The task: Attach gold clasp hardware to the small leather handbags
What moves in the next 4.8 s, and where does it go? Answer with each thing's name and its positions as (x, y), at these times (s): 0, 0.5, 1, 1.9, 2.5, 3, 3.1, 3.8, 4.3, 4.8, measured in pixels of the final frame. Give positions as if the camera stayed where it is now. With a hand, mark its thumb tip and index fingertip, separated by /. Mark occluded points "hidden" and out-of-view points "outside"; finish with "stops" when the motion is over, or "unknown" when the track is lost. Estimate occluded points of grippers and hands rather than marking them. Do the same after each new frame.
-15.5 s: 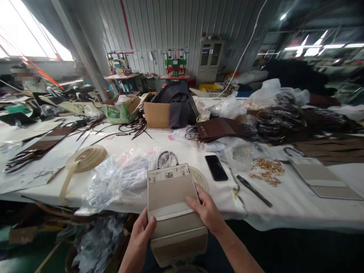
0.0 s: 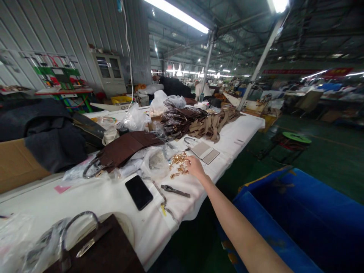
small gold clasp: hidden (186, 152) (178, 151) (94, 261) (92, 269) (89, 272) outside outside outside outside
right hand: (187, 162)/(183, 160) (182, 153)/(184, 151) (177, 155)/(175, 154) (89, 265)/(100, 260) outside/(92, 260) (93, 270)/outside (94, 270)/outside outside outside outside

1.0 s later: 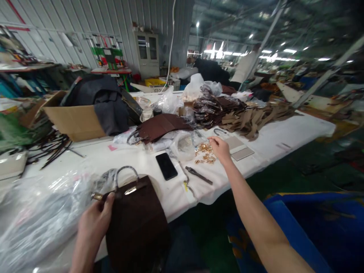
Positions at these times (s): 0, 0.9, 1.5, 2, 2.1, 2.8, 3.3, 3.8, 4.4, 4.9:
dark brown handbag panel with handle and straps: (135, 220) (140, 231) stops
small gold clasp: (210, 140) (137, 201) (136, 205) (135, 205) (135, 206) (135, 208) (137, 212) (139, 215) (133, 217) (134, 221)
left hand: (112, 195)/(112, 206) (137, 211)/(141, 200) (136, 206)/(136, 198) (136, 207)/(135, 200) (136, 207)/(136, 201) (140, 213)/(140, 199) (136, 214)/(138, 206) (140, 216)/(141, 211) (133, 221)/(134, 214) (134, 222)/(137, 216)
right hand: (209, 142)/(206, 142) (135, 202)/(139, 202) (136, 207)/(136, 199) (138, 205)/(135, 206) (139, 205)/(135, 206) (140, 208)/(134, 210) (138, 211)/(138, 211) (140, 210)/(140, 218) (132, 213)/(134, 217) (137, 220)/(137, 220)

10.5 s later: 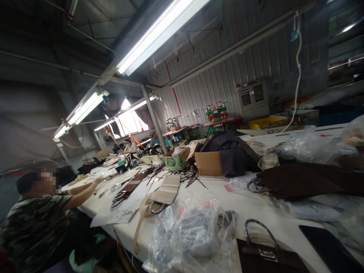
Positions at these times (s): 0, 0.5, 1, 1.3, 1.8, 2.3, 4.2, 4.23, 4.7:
dark brown handbag panel with handle and straps: (270, 260) (270, 260) (270, 260) outside outside outside outside outside outside
small gold clasp: hidden hidden outside outside outside outside (274, 260) (274, 260) (275, 263)

